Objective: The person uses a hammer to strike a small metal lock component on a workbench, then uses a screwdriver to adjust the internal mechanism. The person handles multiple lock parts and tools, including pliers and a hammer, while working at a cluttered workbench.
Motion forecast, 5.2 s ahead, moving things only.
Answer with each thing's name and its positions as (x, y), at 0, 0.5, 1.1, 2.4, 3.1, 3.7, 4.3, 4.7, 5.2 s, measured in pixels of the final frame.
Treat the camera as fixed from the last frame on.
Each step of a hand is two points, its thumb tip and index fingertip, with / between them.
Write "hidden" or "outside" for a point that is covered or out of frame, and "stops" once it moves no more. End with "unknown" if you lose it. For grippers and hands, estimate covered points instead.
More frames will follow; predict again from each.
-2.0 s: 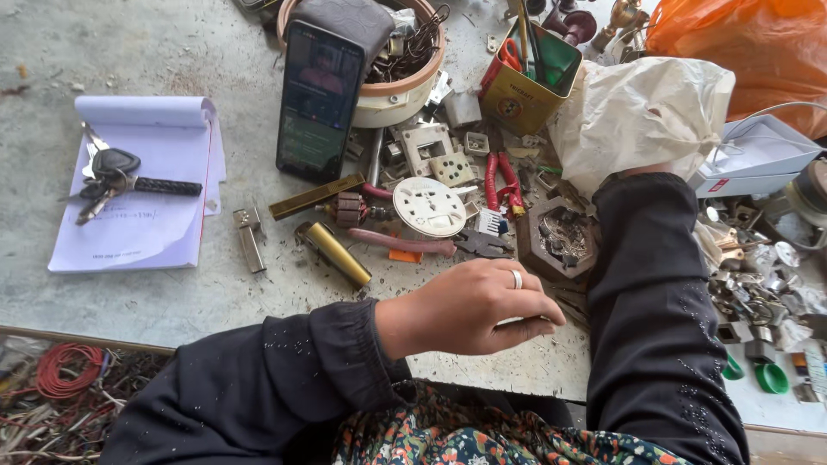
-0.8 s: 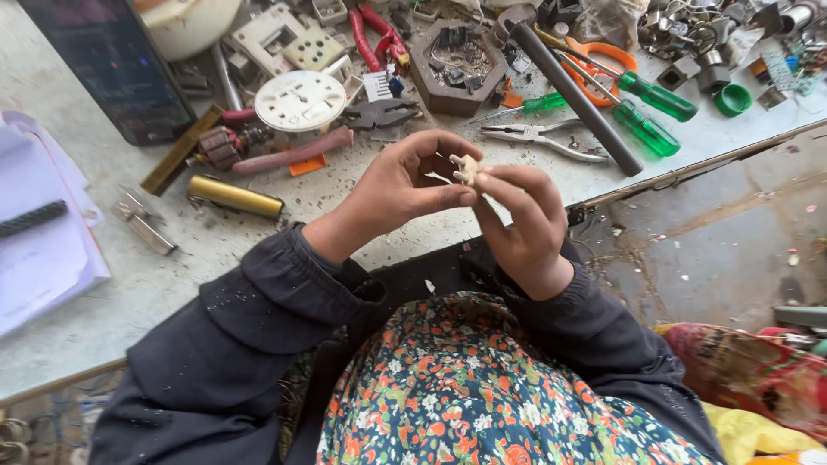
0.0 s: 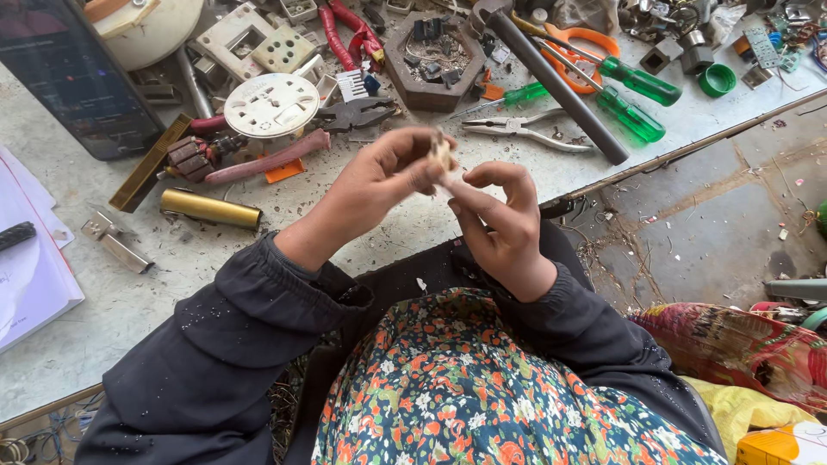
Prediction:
cream two-pin electrical plug: (443, 155) (382, 107) (350, 65) (455, 316) (460, 329) hidden hidden (443, 299) (453, 314)
small green-handled screwdriver: (516, 97) (495, 85) (554, 61) (527, 410) (528, 405) (530, 397) (510, 389) (541, 397) (531, 395)
left hand: (431, 159)/(447, 136) (383, 104)/(407, 110) (351, 70)/(378, 64) (414, 278)/(494, 243) (425, 299)/(502, 262) (494, 342)/(526, 322) (482, 296)/(502, 291) (408, 254)/(467, 270) (413, 268)/(469, 293)
right hand: (451, 202)/(446, 182) (523, 105)/(505, 82) (549, 65)/(556, 43) (524, 364)/(485, 347) (523, 353)/(484, 352) (528, 353)/(484, 347) (502, 359)/(499, 331) (510, 361)/(501, 329) (512, 360)/(504, 338)

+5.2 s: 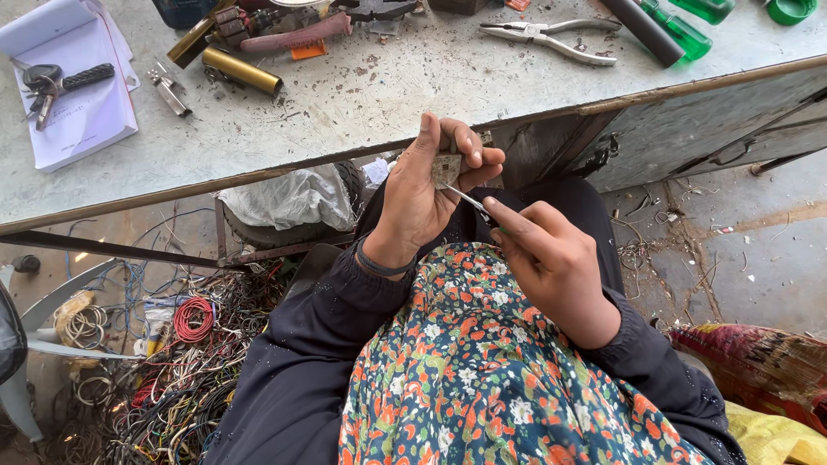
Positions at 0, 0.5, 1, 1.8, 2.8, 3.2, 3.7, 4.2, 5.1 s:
small green-handled screwdriver: (490, 217) (490, 208) (487, 227) (499, 231) (482, 219) (495, 227) stops
left hand: (416, 117)/(462, 150) (414, 124)/(461, 147) (396, 131)/(441, 161) (431, 146)/(474, 164) (474, 153)/(475, 181) (463, 144)/(484, 168) (443, 128)/(479, 158) (436, 128)/(474, 162) (452, 139)/(480, 170)
right hand: (497, 232)/(488, 198) (501, 225)/(491, 194) (484, 237)/(475, 204) (490, 243)/(480, 204) (487, 236)/(484, 202) (502, 231)/(484, 208) (497, 234)/(488, 195) (508, 229)/(478, 208) (504, 234)/(477, 212)

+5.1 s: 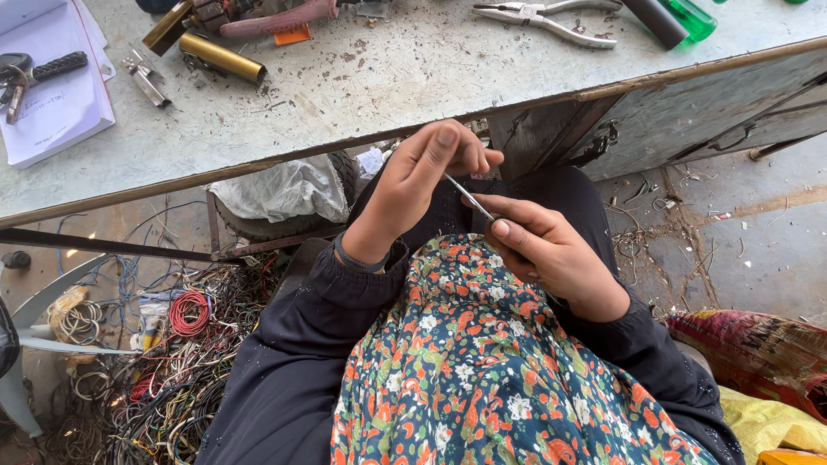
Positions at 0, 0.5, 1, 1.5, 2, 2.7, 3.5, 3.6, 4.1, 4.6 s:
cream two-pin electrical plug: hidden hidden (442, 167) (443, 167) (444, 166) (441, 172) (460, 170) (477, 170) (518, 162) (514, 158)
small green-handled screwdriver: (494, 221) (472, 207) (492, 222) (481, 224) (476, 200) (497, 202) (503, 204) (513, 198) (557, 173) (553, 174)
left hand: (443, 129)/(474, 161) (462, 138)/(469, 175) (431, 118)/(462, 159) (439, 130)/(467, 159) (437, 120)/(460, 157) (418, 118)/(482, 127) (439, 136)/(456, 122) (461, 139)/(473, 128) (511, 170)/(521, 118) (505, 171)/(506, 129)
right hand: (501, 226)/(473, 204) (486, 232)/(474, 193) (492, 227)/(477, 199) (485, 228)/(462, 208) (485, 219)/(480, 183) (508, 228)/(496, 196) (496, 209)/(495, 190) (491, 209)/(500, 184) (550, 173)/(540, 168) (555, 173)/(540, 160)

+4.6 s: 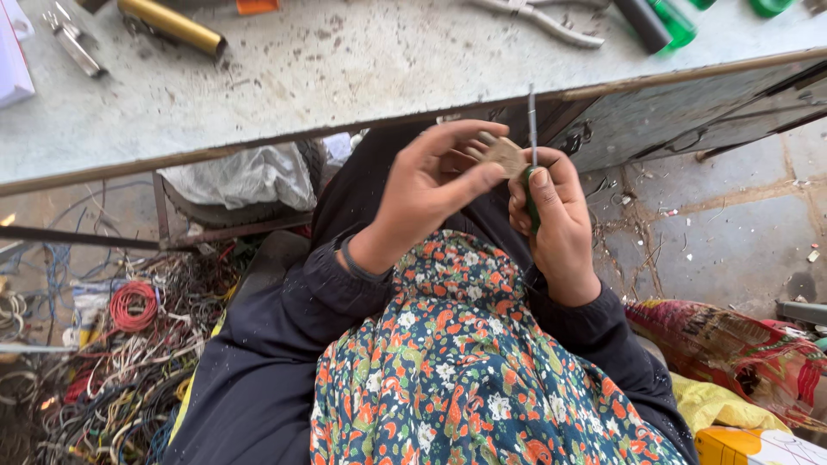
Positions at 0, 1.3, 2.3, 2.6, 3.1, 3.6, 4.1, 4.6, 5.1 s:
cream two-pin electrical plug: (504, 156) outside outside outside outside outside outside outside outside
small green-handled screwdriver: (534, 172) (539, 6) stops
left hand: (494, 170)/(497, 125) outside outside outside outside outside outside outside outside
right hand: (541, 172)/(525, 158) outside outside outside outside outside outside outside outside

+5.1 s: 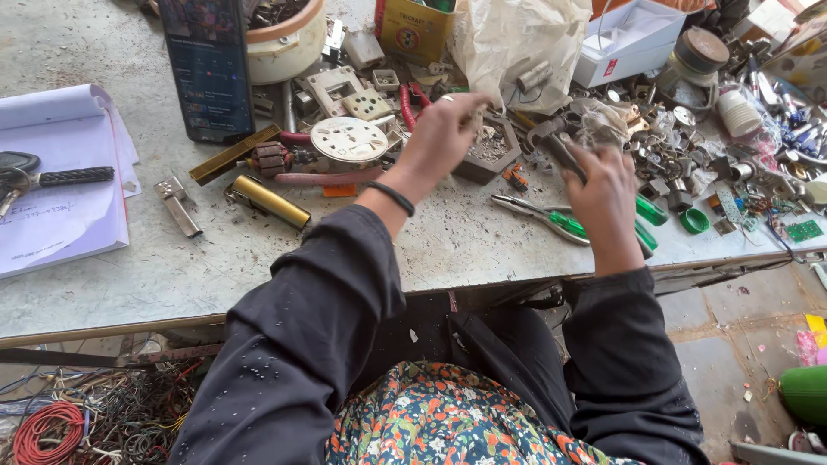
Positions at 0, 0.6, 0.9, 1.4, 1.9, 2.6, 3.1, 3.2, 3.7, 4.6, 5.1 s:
cream two-pin electrical plug: (473, 119) (465, 117) (469, 116) (497, 104) hidden hidden (475, 140) stops
dark metal hammer: (576, 165) (586, 187) stops
left hand: (477, 117)/(488, 102) (462, 105)/(466, 94) (460, 110)/(462, 99) (460, 124)/(458, 110) (453, 130)/(447, 126) (465, 112)/(458, 114) (451, 105)/(456, 95) (455, 110)/(460, 101) (446, 98)/(450, 90) (464, 116)/(468, 110) (462, 116)/(469, 108)
right hand: (566, 168)/(570, 137) (475, 122)/(472, 102) (479, 117)/(474, 103) (499, 113)/(498, 96) (486, 137)/(473, 120) (470, 131)/(477, 125) (479, 120)/(479, 109) (475, 120)/(474, 111) (467, 134)/(468, 121) (475, 119)/(474, 120) (475, 120)/(475, 118)

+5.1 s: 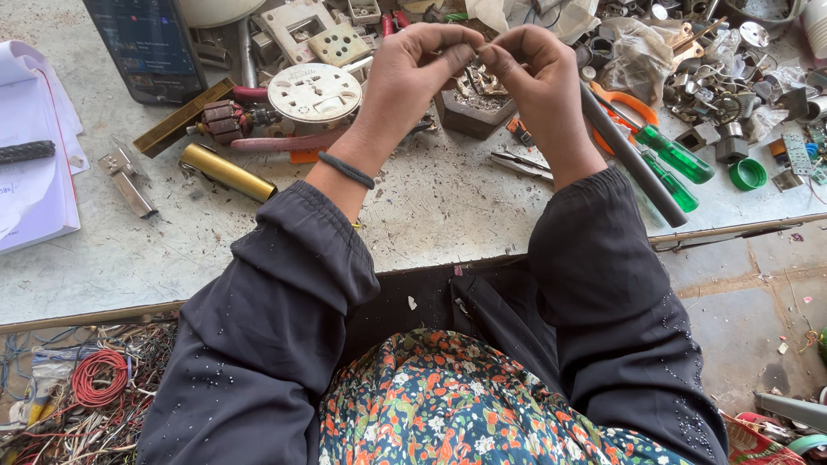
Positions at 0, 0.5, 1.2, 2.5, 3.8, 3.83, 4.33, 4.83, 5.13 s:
small metal plug pin: (477, 52) (479, 53) (469, 61) (477, 74) hidden hidden hidden hidden hidden
left hand: (467, 50)/(476, 39) (468, 51)/(475, 38) (458, 35)/(459, 34) (464, 43)/(466, 47) (422, 63)/(421, 31) (422, 64)/(420, 31) (432, 55)/(440, 42) stops
right hand: (485, 55)/(485, 52) (487, 54)/(490, 51) (472, 66)/(479, 61) (481, 59)/(486, 58) outside outside outside outside outside

